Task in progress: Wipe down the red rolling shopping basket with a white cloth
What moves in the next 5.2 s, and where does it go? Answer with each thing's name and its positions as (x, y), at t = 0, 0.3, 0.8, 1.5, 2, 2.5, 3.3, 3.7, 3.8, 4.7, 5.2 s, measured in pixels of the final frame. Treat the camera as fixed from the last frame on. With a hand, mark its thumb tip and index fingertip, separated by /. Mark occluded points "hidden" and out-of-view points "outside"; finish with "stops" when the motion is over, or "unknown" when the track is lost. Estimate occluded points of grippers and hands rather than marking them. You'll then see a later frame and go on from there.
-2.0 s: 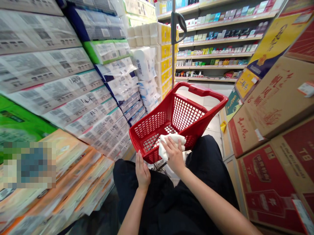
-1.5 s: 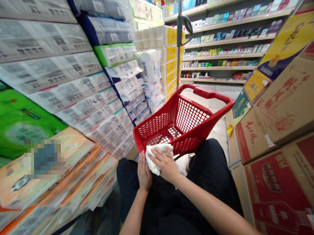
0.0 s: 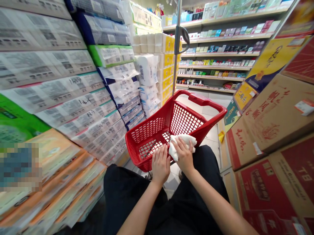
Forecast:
white cloth: (182, 146) (193, 139) (186, 143) (199, 135) (195, 138) (181, 147) (187, 143) (191, 140) (205, 132) (209, 129) (177, 149)
right hand: (177, 150)/(172, 140) (191, 143)/(184, 136) (181, 148)/(176, 138) (192, 140)/(188, 131) (192, 143)/(186, 135) (177, 151)/(171, 142) (182, 149)/(178, 139) (189, 145)/(183, 137) (199, 138)/(194, 129) (204, 136)/(198, 127) (174, 155)/(167, 147)

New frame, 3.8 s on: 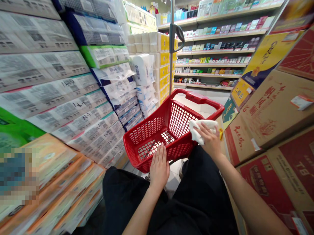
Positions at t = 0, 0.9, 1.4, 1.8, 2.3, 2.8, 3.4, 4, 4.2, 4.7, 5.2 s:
white cloth: (203, 131) (207, 128) (176, 149) (209, 127) (176, 147) (201, 133) (204, 130) (176, 148) (199, 134) (175, 149) (207, 128)
right hand: (198, 137)/(192, 128) (203, 135)/(196, 126) (173, 156)/(166, 147) (203, 133)/(198, 125) (175, 153)/(168, 145) (195, 138)/(189, 130) (199, 136)/(192, 128) (174, 154)/(167, 145) (194, 139)/(188, 131) (172, 155)/(165, 145) (201, 133)/(196, 125)

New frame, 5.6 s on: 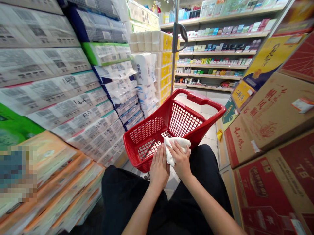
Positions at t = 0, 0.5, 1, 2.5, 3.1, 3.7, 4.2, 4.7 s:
white cloth: (176, 148) (205, 131) (182, 145) (176, 149) (201, 134) (196, 138) (177, 149) (205, 130)
right hand: (172, 154)/(166, 146) (197, 136)/(192, 129) (182, 149)/(174, 142) (172, 154)/(166, 145) (194, 142)/(190, 132) (193, 143)/(186, 135) (174, 154)/(168, 145) (199, 136)/(194, 128)

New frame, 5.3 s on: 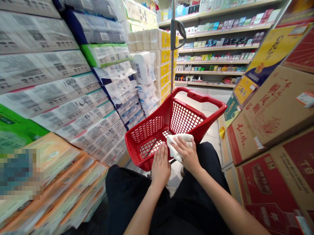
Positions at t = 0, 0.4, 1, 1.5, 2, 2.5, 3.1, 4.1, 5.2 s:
white cloth: (179, 145) (205, 128) (189, 139) (183, 143) (206, 129) (177, 147) (195, 135) (178, 146) (178, 146)
right hand: (177, 150)/(171, 142) (197, 135)/(193, 127) (188, 144)/(181, 136) (179, 148)/(174, 140) (198, 134)/(193, 126) (172, 153)/(167, 144) (189, 140)/(184, 132) (174, 150)/(169, 141) (176, 151)/(169, 143)

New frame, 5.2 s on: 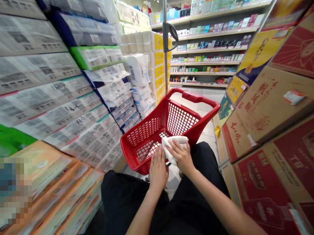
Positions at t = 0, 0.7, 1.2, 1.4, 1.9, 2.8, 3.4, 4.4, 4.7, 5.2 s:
white cloth: (174, 148) (174, 147) (198, 130) (188, 139) (177, 154) (228, 122) (207, 136) (231, 122) (228, 123) (219, 127)
left hand: (164, 164)/(163, 147) (165, 163)/(164, 147) (164, 163)/(164, 147) (164, 163)/(164, 147) (161, 169)/(161, 154) (192, 153)/(193, 135) stops
right hand: (172, 153)/(165, 146) (170, 154)/(164, 144) (194, 135)/(187, 129) (183, 144)/(177, 136) (175, 158)/(168, 151) (225, 128)/(217, 120) (205, 141)/(196, 133) (223, 127)/(217, 118) (217, 128)/(214, 117) (216, 133)/(208, 125)

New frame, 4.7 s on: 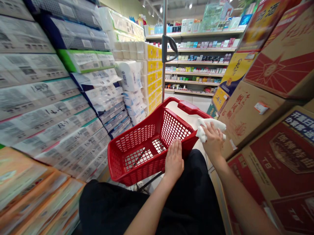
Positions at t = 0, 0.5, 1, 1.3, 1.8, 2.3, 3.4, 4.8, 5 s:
white cloth: (210, 129) (203, 133) (199, 137) (196, 138) (208, 130) (206, 131) (211, 124) (193, 141) (210, 127)
right hand: (202, 133)/(199, 123) (201, 138)/(194, 130) (193, 141)/(186, 132) (194, 143)/(187, 136) (201, 134)/(197, 127) (203, 137)/(196, 129) (210, 127)/(205, 120) (190, 145)/(183, 139) (206, 132)/(201, 125)

